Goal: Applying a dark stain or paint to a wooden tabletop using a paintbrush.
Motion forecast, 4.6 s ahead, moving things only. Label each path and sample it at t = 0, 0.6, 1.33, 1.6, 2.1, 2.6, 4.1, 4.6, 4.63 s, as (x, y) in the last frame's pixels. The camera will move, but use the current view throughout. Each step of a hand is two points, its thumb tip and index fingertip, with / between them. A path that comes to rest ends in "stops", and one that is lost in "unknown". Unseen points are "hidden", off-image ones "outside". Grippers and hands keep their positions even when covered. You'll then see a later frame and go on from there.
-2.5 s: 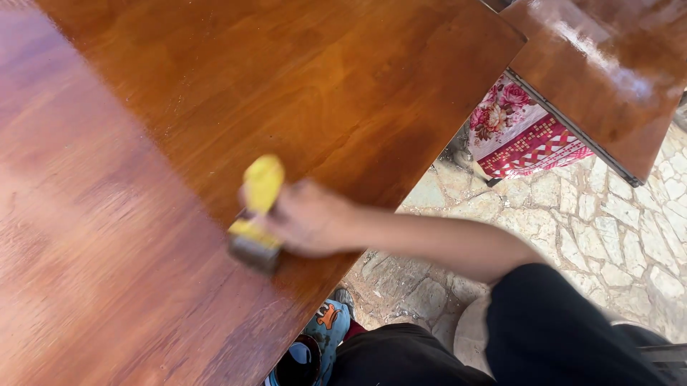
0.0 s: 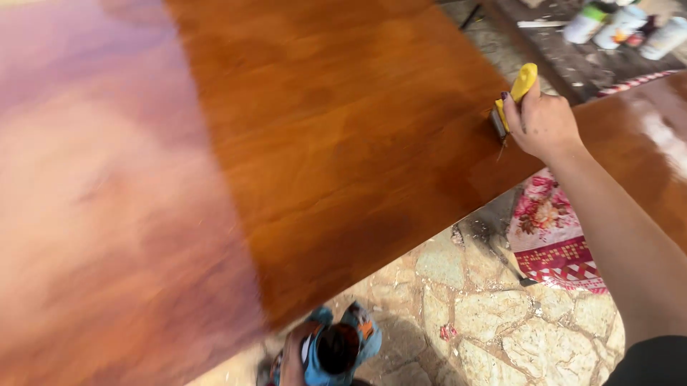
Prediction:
yellow-handled paintbrush: (512, 101) (208, 224) outside outside outside outside (159, 292) (152, 281) (177, 268)
right hand: (510, 98)/(537, 80) (198, 221)/(199, 204) outside outside outside outside (162, 287)/(154, 278) (150, 268)/(156, 254) (173, 253)/(180, 242)

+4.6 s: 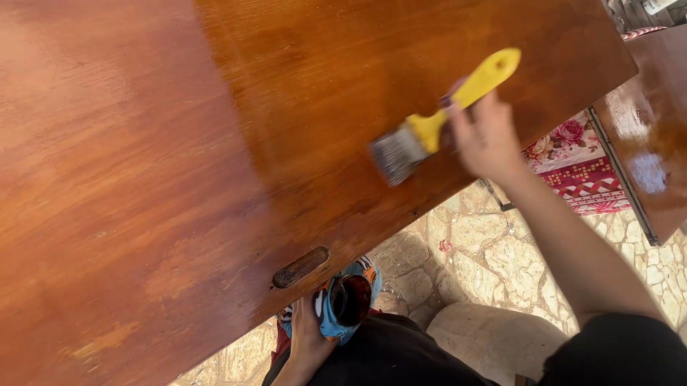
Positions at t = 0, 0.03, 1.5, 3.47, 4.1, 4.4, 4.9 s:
yellow-handled paintbrush: (437, 121) (462, 109) (411, 202) (624, 73) (540, 85) (482, 93) (335, 115)
stain jar wrapped in blue patterned cloth: (345, 302) (342, 302) (324, 307) hidden (383, 245) (316, 282) (225, 353)
left hand: (347, 320)/(319, 280) (344, 319)/(315, 281) (336, 327)/(294, 285) unknown
right hand: (448, 105)/(447, 95) (472, 92)/(472, 84) (436, 185)/(433, 176) (641, 60)/(641, 67) unknown

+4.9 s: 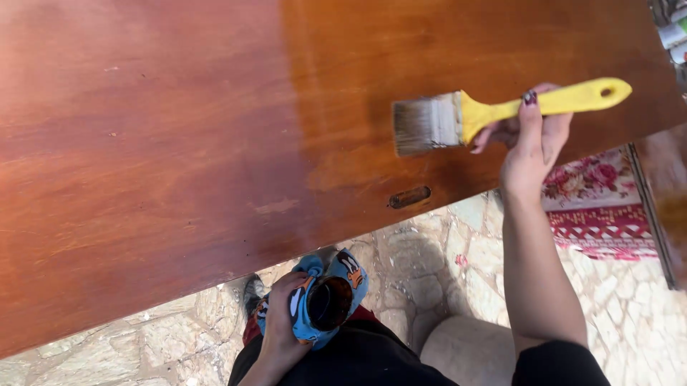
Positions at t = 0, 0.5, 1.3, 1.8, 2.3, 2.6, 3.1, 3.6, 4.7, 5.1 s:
yellow-handled paintbrush: (494, 113) (531, 117) (331, 242) (484, 290) (528, 282) (527, 281) (492, 282) (509, 297) (469, 239) (480, 120)
stain jar wrapped in blue patterned cloth: (322, 305) (315, 307) (309, 313) (401, 291) (425, 271) (423, 266) (425, 273) (409, 277) (359, 293) (324, 296)
left hand: (327, 322)/(305, 279) (321, 324)/(296, 281) (310, 329)/(288, 294) (401, 308)/(394, 261) (430, 290)/(426, 245) (423, 284)/(415, 240) (428, 290)/(420, 245) (412, 295)/(406, 247) (363, 311)/(350, 258) (330, 314)/(313, 261)
right hand: (525, 104)/(526, 91) (545, 102)/(547, 100) (356, 225)/(348, 206) (522, 277)/(507, 276) (568, 283)/(568, 283) (560, 286)/(562, 286) (511, 281)/(518, 276) (553, 301)/(556, 289) (504, 233)/(498, 221) (492, 110)/(491, 104)

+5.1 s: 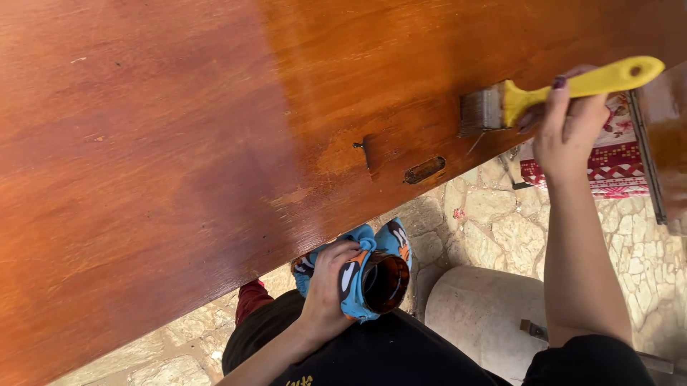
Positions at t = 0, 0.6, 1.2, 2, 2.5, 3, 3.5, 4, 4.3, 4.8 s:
yellow-handled paintbrush: (537, 98) (521, 101) (406, 126) (526, 88) (488, 85) (551, 37) (348, 119) (452, 79) (217, 226) (405, 151)
stain jar wrapped in blue patterned cloth: (374, 283) (321, 290) (305, 286) (315, 279) (326, 271) (337, 262) (320, 252) (268, 278) (275, 281) (277, 278)
left hand: (379, 298)/(360, 251) (319, 312)/(301, 260) (303, 320)/(279, 276) (320, 305)/(290, 253) unknown
right hand: (553, 86)/(551, 80) (524, 86)/(526, 78) (401, 127)/(401, 113) (506, 91)/(519, 81) (500, 85)/(501, 74) (559, 28)/(572, 22) (344, 113)/(344, 106) (449, 69)/(454, 54) (226, 210)/(232, 205) (410, 151)/(404, 168)

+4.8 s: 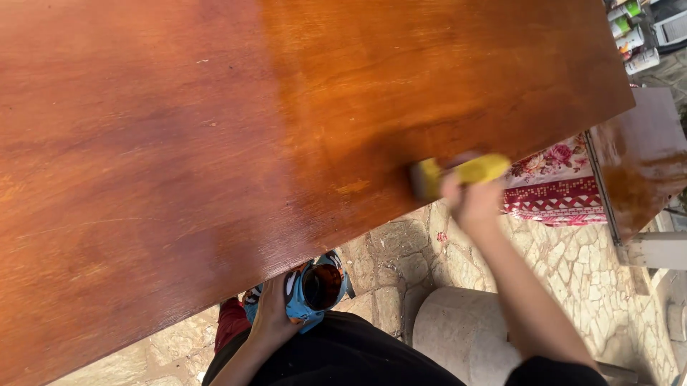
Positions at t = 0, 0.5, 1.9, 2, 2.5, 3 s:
yellow-handled paintbrush: (451, 175) (480, 180) (476, 304) (477, 301) (507, 280) (446, 249)
stain jar wrapped in blue patterned cloth: (315, 289) (314, 293) (420, 281) (425, 284) (417, 278) (376, 298)
left hand: (316, 316)/(292, 263) (317, 319)/(298, 269) (421, 292)/(416, 258) (425, 292)/(421, 260) (423, 290)/(412, 256) (394, 313)/(359, 276)
right hand: (455, 175)/(449, 188) (494, 176)/(492, 169) (478, 307)/(491, 305) (480, 304)/(493, 302) (540, 276)/(539, 270) (478, 233)/(465, 227)

